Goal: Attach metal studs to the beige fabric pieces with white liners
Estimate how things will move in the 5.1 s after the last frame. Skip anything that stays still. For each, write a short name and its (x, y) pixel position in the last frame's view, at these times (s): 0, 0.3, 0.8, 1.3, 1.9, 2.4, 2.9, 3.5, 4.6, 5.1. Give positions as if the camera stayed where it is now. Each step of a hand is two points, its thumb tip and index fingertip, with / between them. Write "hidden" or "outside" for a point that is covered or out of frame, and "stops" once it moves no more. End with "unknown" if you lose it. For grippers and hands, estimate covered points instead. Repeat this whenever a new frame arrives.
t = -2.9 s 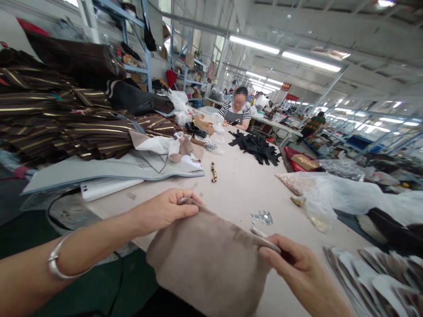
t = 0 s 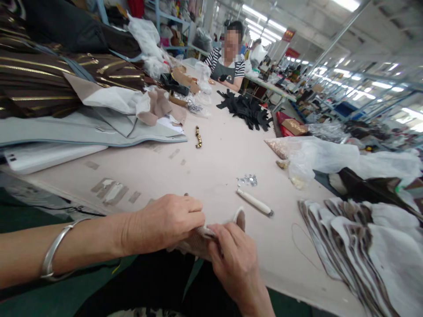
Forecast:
beige fabric piece with white liner: (204, 238) (202, 251) (203, 273) (205, 257) (217, 209) (212, 209) (208, 208) (203, 205) (203, 207) (207, 209)
white-handled setting tool: (254, 202) (254, 202) (254, 202) (254, 202) (254, 202) (254, 202) (254, 202) (254, 202) (254, 202) (243, 196)
small silver washer: hidden hidden hidden hidden hidden (238, 180) (237, 179) (208, 210) (210, 213) (208, 215)
left hand: (193, 221)/(188, 233) (192, 240)/(186, 252) (193, 255)/(185, 267) (194, 237)/(203, 245) (211, 213)/(207, 218) unknown
right hand: (215, 233)/(207, 232) (213, 252)/(205, 247) (218, 274)/(207, 274) (218, 252)/(209, 251) (228, 233)/(220, 231) (243, 184)/(239, 177) (234, 186)/(231, 181) (211, 213)/(205, 209) (211, 213)/(208, 210) (238, 200)/(237, 193)

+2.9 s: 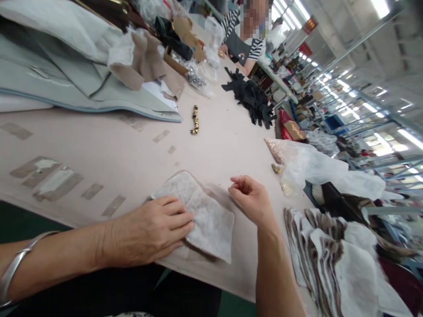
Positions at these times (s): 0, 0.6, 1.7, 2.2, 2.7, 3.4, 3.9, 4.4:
beige fabric piece with white liner: (195, 216) (188, 210) (189, 213) (193, 216) (197, 219) (190, 207) (188, 210) (186, 205)
white-handled setting tool: (245, 208) (245, 208) (245, 208) (235, 201) (271, 223) (229, 224) (221, 213) (217, 212)
small silver washer: (232, 182) (193, 215) (195, 218) (192, 221) (192, 221) hidden hidden hidden
left hand: (186, 239)/(191, 232) (185, 243)/(186, 233) (183, 245)/(182, 236) unknown
right hand: (228, 191)/(226, 184) (197, 221)/(190, 215) (197, 221)/(194, 217) (230, 207)/(230, 198) (293, 228)/(288, 221) (244, 206)/(239, 232) (210, 195)/(210, 226) (194, 192)/(199, 224)

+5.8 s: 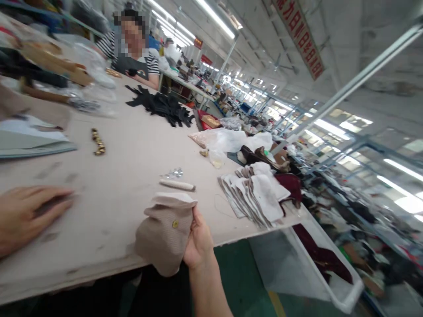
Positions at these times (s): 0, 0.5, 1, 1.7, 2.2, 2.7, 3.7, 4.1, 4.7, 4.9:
beige fabric piece with white liner: (30, 112) (30, 112) (30, 112) (30, 112) (30, 112) (30, 112) (29, 107) (15, 193) (35, 214) (35, 214)

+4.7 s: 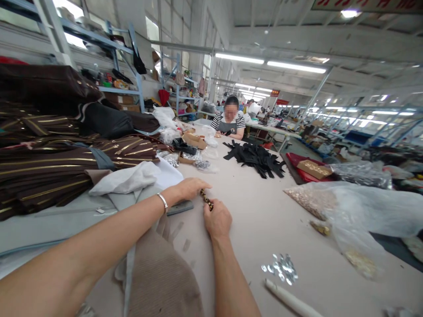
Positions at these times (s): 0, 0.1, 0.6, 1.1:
left hand: (197, 190)/(209, 190) (201, 193)/(205, 195) (198, 192)/(196, 190) (200, 189)/(198, 187)

